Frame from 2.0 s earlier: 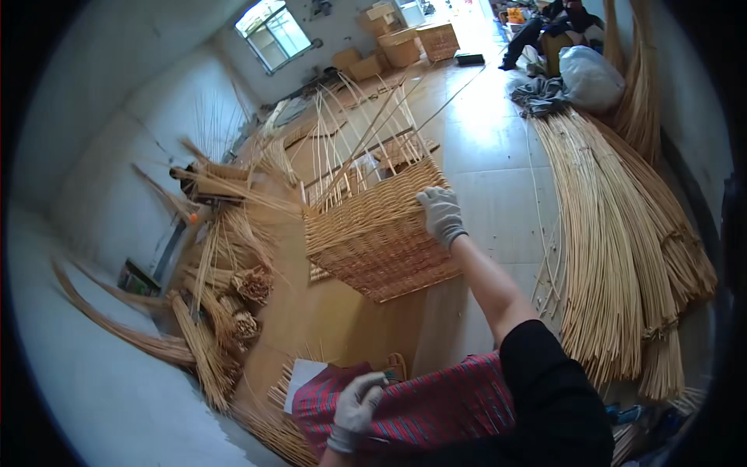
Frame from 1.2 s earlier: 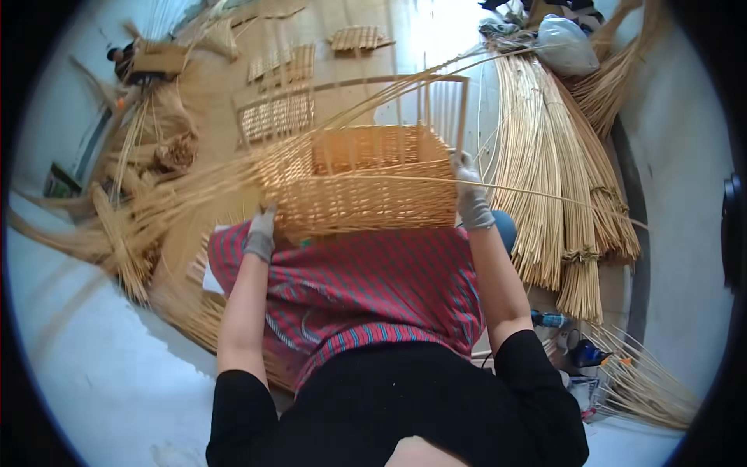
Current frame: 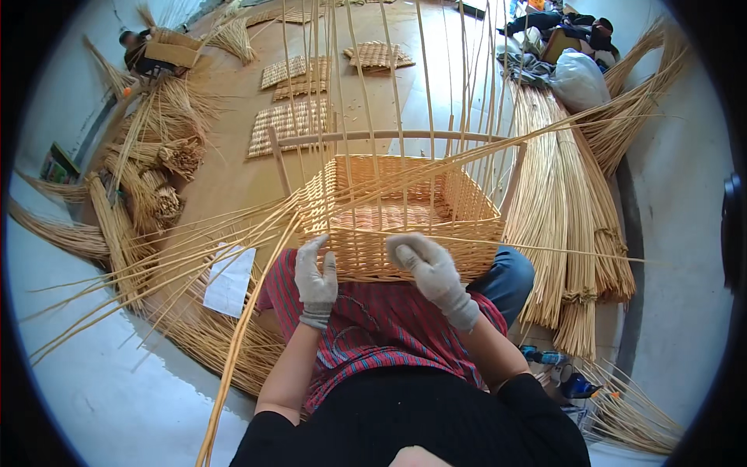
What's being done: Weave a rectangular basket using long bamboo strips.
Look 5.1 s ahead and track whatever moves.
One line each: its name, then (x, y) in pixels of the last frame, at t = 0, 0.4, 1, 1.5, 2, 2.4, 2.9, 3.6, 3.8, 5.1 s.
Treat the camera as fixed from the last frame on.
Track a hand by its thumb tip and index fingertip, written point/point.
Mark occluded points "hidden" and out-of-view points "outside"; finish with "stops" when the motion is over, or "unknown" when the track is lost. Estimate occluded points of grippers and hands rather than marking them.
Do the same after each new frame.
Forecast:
left hand: (331, 253)/(324, 238) (369, 225)/(358, 222) (357, 234)/(345, 216) (361, 221)/(359, 229) (363, 221)/(359, 226) (366, 226)/(361, 219) (393, 222)/(378, 206) (408, 214)/(397, 206) (453, 217)/(448, 212) (273, 244)/(273, 246)
right hand: (399, 250)/(390, 241) (423, 250)/(409, 259) (334, 415)/(311, 433) (394, 186)/(391, 157) (398, 243)/(407, 212) (438, 214)/(437, 202) (468, 217)/(468, 216) (477, 222)/(476, 217) (498, 213)/(500, 203) (351, 288)/(347, 271)

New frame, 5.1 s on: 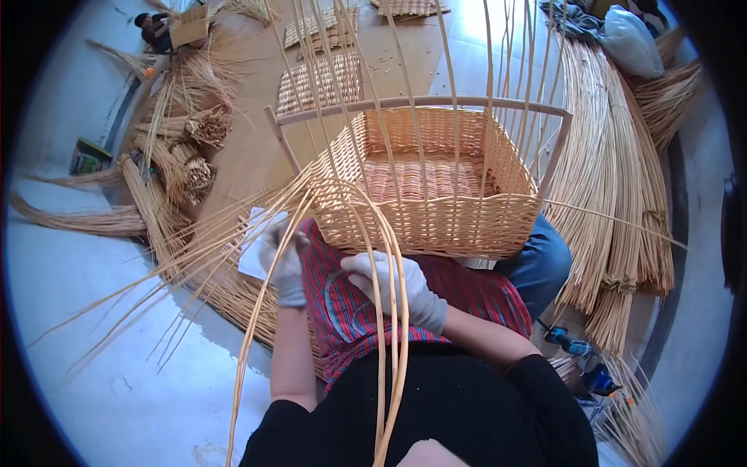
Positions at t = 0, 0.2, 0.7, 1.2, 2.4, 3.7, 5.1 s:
left hand: (288, 223)/(289, 224) (314, 237)/(312, 227) (318, 275)/(311, 270) (344, 219)/(332, 201) (355, 198)/(353, 196) (455, 184)/(447, 167) (515, 178)/(511, 190)
right hand: (364, 272)/(359, 254) (360, 257)/(355, 234) (366, 247)/(364, 240) (437, 190)/(428, 192) (411, 199)/(407, 202) (511, 192)/(515, 185) (544, 117)/(572, 74)

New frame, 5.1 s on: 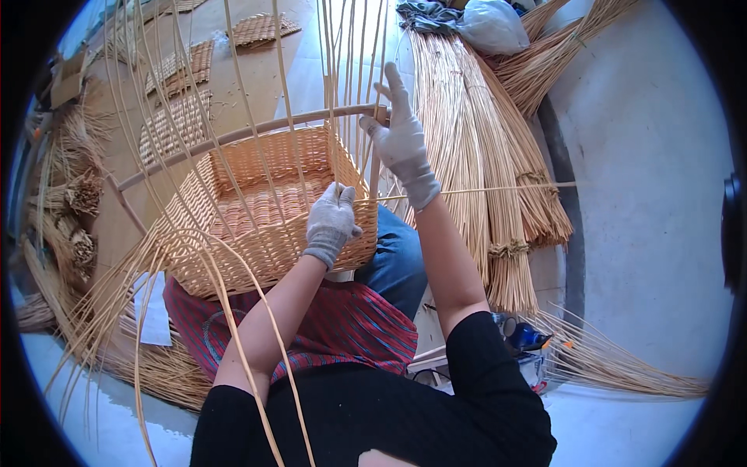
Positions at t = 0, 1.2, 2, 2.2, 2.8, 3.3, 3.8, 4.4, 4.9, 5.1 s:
partly woven rectangular basket: (268, 210) (267, 213) (270, 209) (269, 212) (297, 205) (309, 193) (315, 189) (318, 191) (305, 190) (297, 200)
left hand: (352, 187)/(352, 200) (355, 192)/(350, 202) (355, 211)/(341, 176) (370, 212)/(360, 169) (357, 216)/(357, 187) (356, 213)/(354, 199) (358, 199)/(352, 196) (366, 198)/(359, 186) (356, 221)/(352, 188) (363, 232)/(352, 190)
right hand: (363, 119)/(388, 67) (382, 84)/(382, 67) (401, 189)/(410, 179) (401, 200)/(405, 193) (386, 216)/(383, 209) (370, 200)/(367, 197) (359, 160)/(354, 150) (359, 141)/(353, 130) (435, 176)/(442, 151) (381, 142)/(377, 109)

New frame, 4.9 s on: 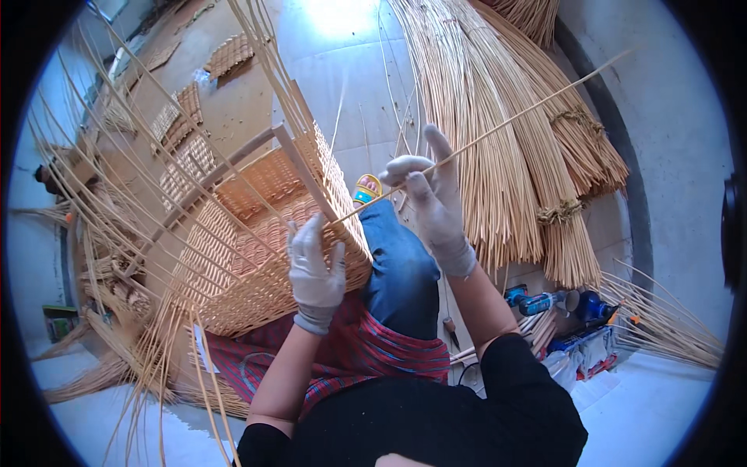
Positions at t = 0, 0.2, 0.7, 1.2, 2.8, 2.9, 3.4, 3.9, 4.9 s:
partly woven rectangular basket: (268, 233) (268, 243) (268, 248) (268, 244) (277, 232) (273, 235) (269, 248) (256, 250) (265, 242)
left hand: (339, 245)/(317, 215) (354, 253)/(319, 216) (139, 213)/(107, 191) (204, 290)/(207, 266) (308, 232)/(303, 213) (319, 238)/(311, 220) (351, 236)/(315, 202) (308, 244)/(303, 224) (321, 218)/(318, 191)
right hand: (405, 175)/(412, 134) (305, 166)/(269, 139) (254, 175)/(218, 169) (250, 162)/(254, 82) (460, 118)/(448, 116) (470, 119)/(459, 117) (406, 144)/(383, 165) (314, 214)/(311, 185) (312, 202)/(317, 188)

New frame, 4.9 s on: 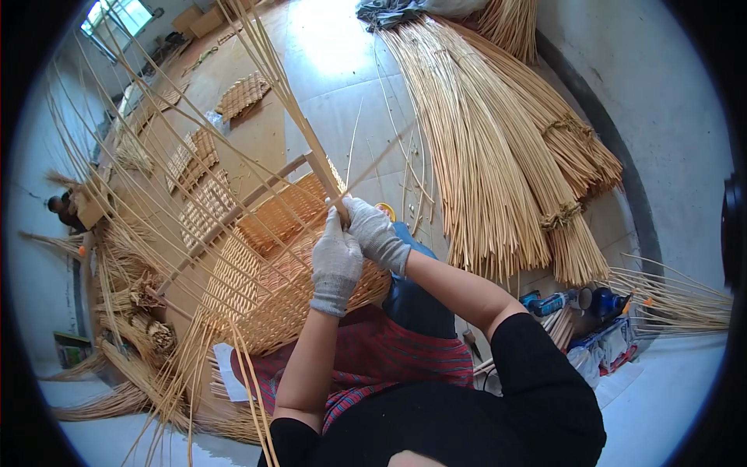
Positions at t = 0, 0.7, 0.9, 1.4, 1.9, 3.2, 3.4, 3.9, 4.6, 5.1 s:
partly woven rectangular basket: (292, 263) (290, 262) (289, 265) (292, 263) (294, 261) (276, 278) (276, 278) (276, 278) (276, 278) (271, 283)
left hand: (345, 234)/(340, 211) (346, 222)/(342, 215) (346, 224)/(341, 217) (364, 237)/(343, 218) (361, 244)/(337, 218) (210, 351)/(212, 350) (201, 345)/(207, 340) (224, 364)/(213, 351) (201, 343)/(192, 331) (249, 313)/(233, 308)
right hand: (335, 221)/(338, 209) (335, 221)/(331, 199) (350, 234)/(334, 219) (346, 157)/(337, 162) (351, 171)/(347, 179) (216, 257)/(224, 255) (275, 359)/(292, 353) (249, 433)/(243, 422) (263, 282)/(269, 294) (280, 282)/(276, 277)

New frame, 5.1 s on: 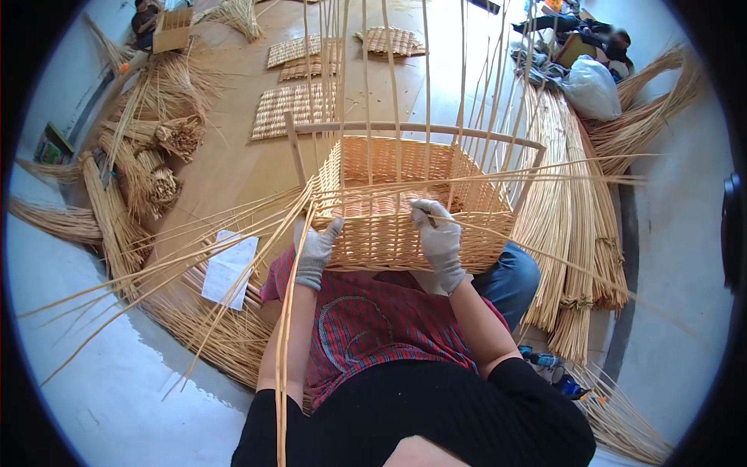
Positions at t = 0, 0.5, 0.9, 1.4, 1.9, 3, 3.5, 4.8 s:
left hand: (347, 219)/(321, 203) (332, 213)/(312, 213) (329, 205)/(306, 206) (326, 210)/(307, 209) (346, 200)/(332, 209) (381, 210)/(364, 198) (387, 205)/(369, 208) (390, 195)/(372, 205)
right hand: (418, 211)/(416, 205) (359, 160)/(359, 130) (337, 149)/(333, 117) (359, 142)/(348, 133) (335, 129)/(339, 70) (416, 209)/(422, 190) (418, 196)/(421, 173) (438, 230)/(431, 229)

